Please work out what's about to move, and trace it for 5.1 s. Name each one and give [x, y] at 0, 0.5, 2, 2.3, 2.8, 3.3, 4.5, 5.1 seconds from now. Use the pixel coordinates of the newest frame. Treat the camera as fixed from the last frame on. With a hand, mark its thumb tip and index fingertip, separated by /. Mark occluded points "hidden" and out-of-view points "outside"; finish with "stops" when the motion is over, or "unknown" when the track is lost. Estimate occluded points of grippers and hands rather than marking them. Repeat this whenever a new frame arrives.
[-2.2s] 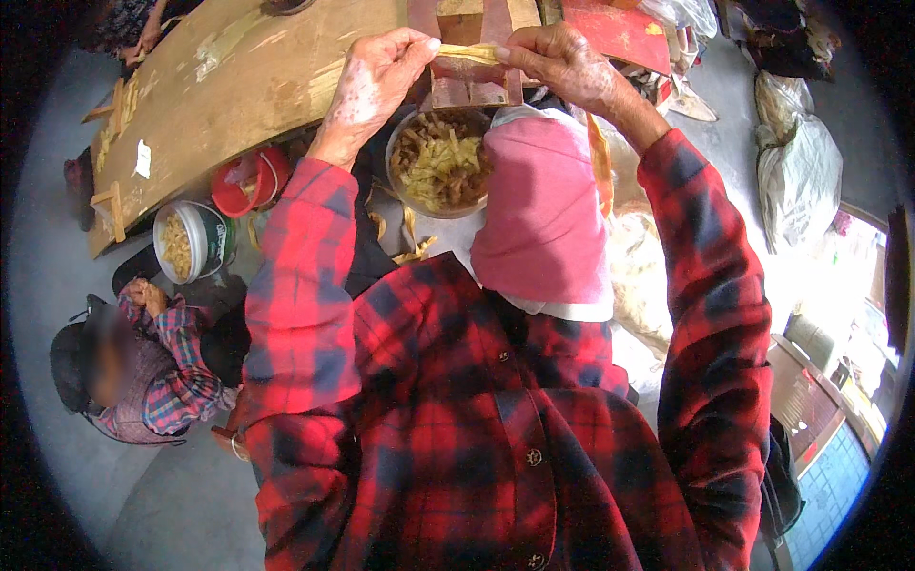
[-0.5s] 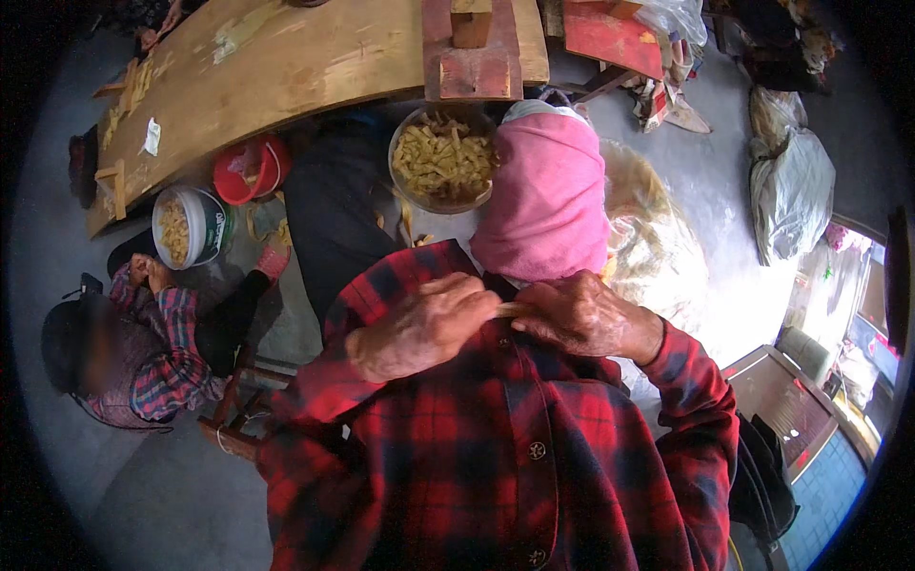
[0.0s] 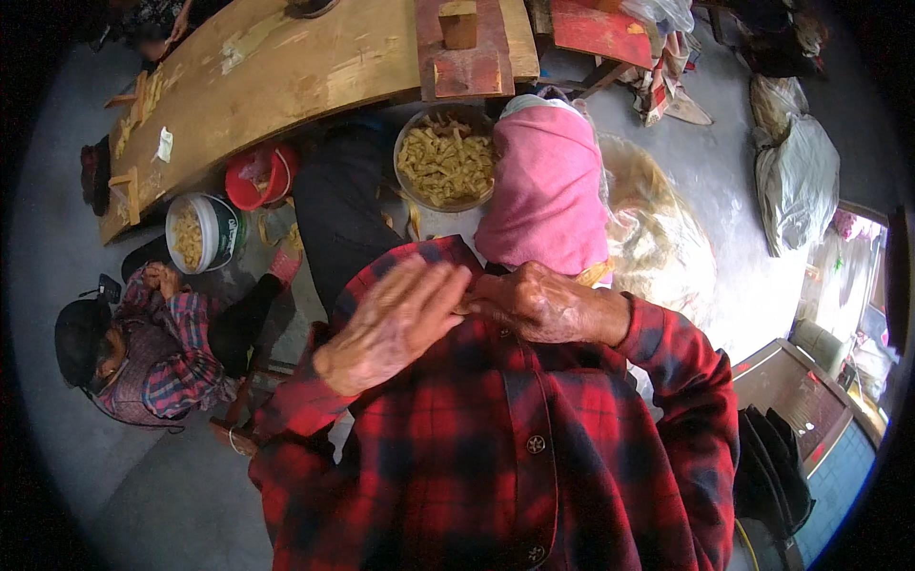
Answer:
long yellow tofu skin strip: [463, 305] [426, 276] [458, 225] [459, 224] [463, 264] [477, 283] [509, 288] [449, 276]
left hand: [452, 317]/[459, 275] [367, 285]/[361, 301] [429, 237]/[420, 192] [443, 248]/[452, 224] [436, 278]/[470, 237] [478, 286]/[485, 262] [502, 299]/[507, 269] [413, 292]/[403, 295]
right hand: [479, 316]/[488, 306] [476, 294]/[478, 284] [471, 247]/[466, 235] [471, 251]/[466, 237] [474, 278]/[468, 271] [487, 293]/[491, 266] [527, 301]/[525, 283] [508, 293]/[504, 277]

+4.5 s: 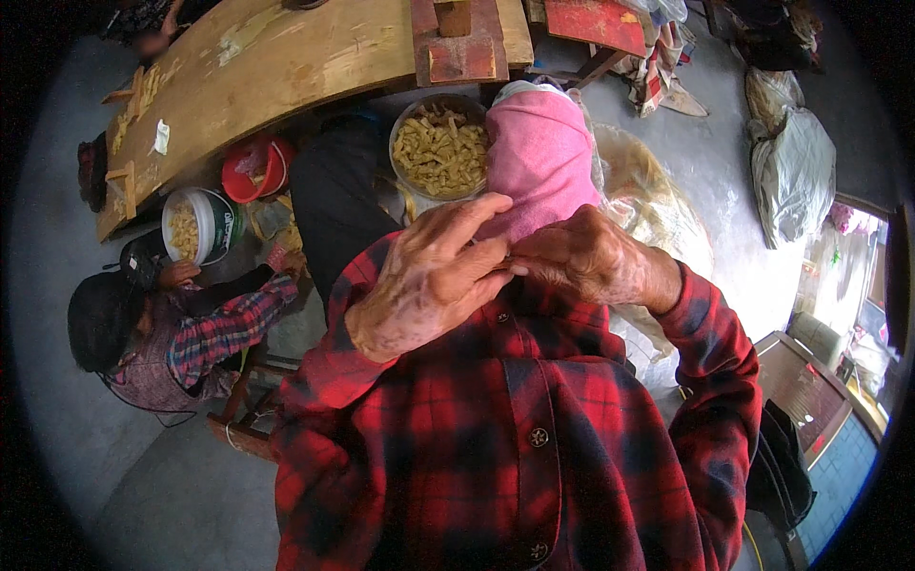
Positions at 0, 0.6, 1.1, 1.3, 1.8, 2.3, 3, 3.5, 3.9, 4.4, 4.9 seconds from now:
long yellow tofu skin strip: [505, 264] [444, 249] [454, 46] [463, 40] [516, 55] [565, 82] [583, 56] [596, 179] [500, 212] [520, 197] [537, 178]
left hand: [498, 276]/[502, 244] [408, 267]/[398, 271] [427, 49]/[428, 61] [437, 41]/[436, 53] [420, 91]/[415, 105] [419, 171]/[426, 158] [511, 199]/[519, 176] [551, 239]/[531, 242] [471, 218]/[455, 213] [537, 174]/[540, 151] [489, 206]/[489, 194]
right hand: [523, 276]/[521, 259] [504, 265]/[499, 251] [482, 48]/[490, 56] [489, 40]/[496, 52] [529, 56]/[534, 72] [580, 86]/[574, 108] [601, 68]/[568, 95] [639, 70]/[608, 87] [542, 154]/[528, 180] [479, 237]/[476, 243] [513, 192]/[498, 231]

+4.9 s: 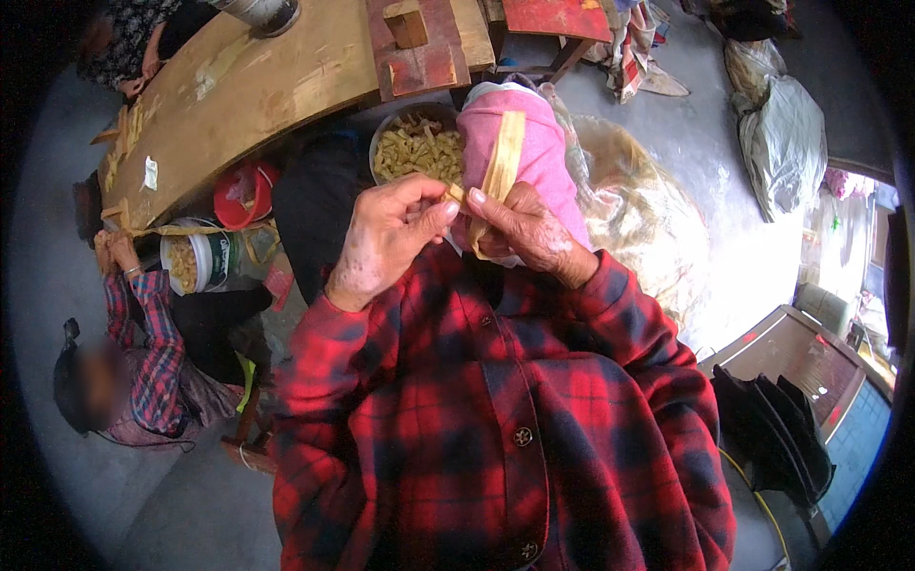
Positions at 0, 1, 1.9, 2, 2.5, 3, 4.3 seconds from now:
long yellow tofu skin strip: [497, 178] [520, 240] [508, 221] [508, 217] [499, 211] [496, 185] [463, 237]
left hand: [452, 212]/[452, 200] [471, 235]/[455, 199] [467, 223]/[474, 214] [463, 219]/[479, 220] [449, 255]/[438, 277] [443, 235]/[445, 259] [462, 245]/[449, 216]
right hand: [474, 196]/[466, 236] [473, 243]/[458, 206] [482, 210]/[467, 187] [481, 204]/[467, 187] [529, 166]/[520, 196] [526, 159]/[502, 176] [481, 259]/[478, 228]

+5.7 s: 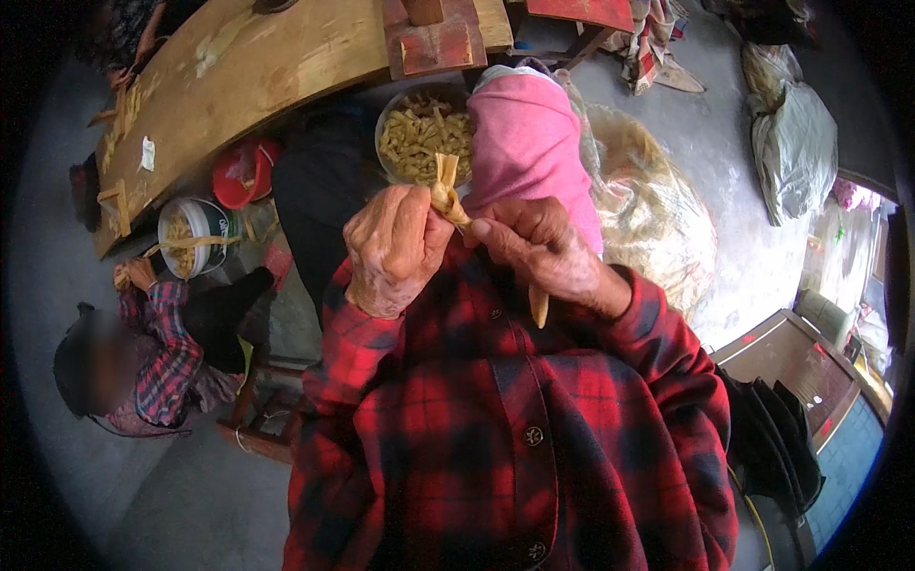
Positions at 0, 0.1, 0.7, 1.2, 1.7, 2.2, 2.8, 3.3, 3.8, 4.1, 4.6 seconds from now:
long yellow tofu skin strip: [452, 204] [457, 202] [490, 312] [468, 284] [434, 256] [510, 191] [486, 255] [461, 277] [348, 222] [354, 191] [454, 211]
left hand: [428, 206]/[427, 183] [430, 200]/[431, 161] [461, 325]/[439, 319] [462, 305]/[459, 272] [392, 285]/[383, 279] [501, 285]/[494, 256] [466, 252]/[482, 218] [438, 302]/[426, 281] [266, 227]/[319, 267] [316, 209]/[375, 196] [446, 252]/[454, 228]
right hand: [476, 226]/[483, 250] [482, 219]/[487, 250] [519, 309]/[524, 317] [495, 278]/[513, 300] [512, 237]/[507, 230] [502, 230]/[493, 252] [519, 276]/[517, 293] [505, 287]/[508, 288] [405, 239]/[409, 237] [403, 215]/[402, 216] [460, 223]/[445, 237]

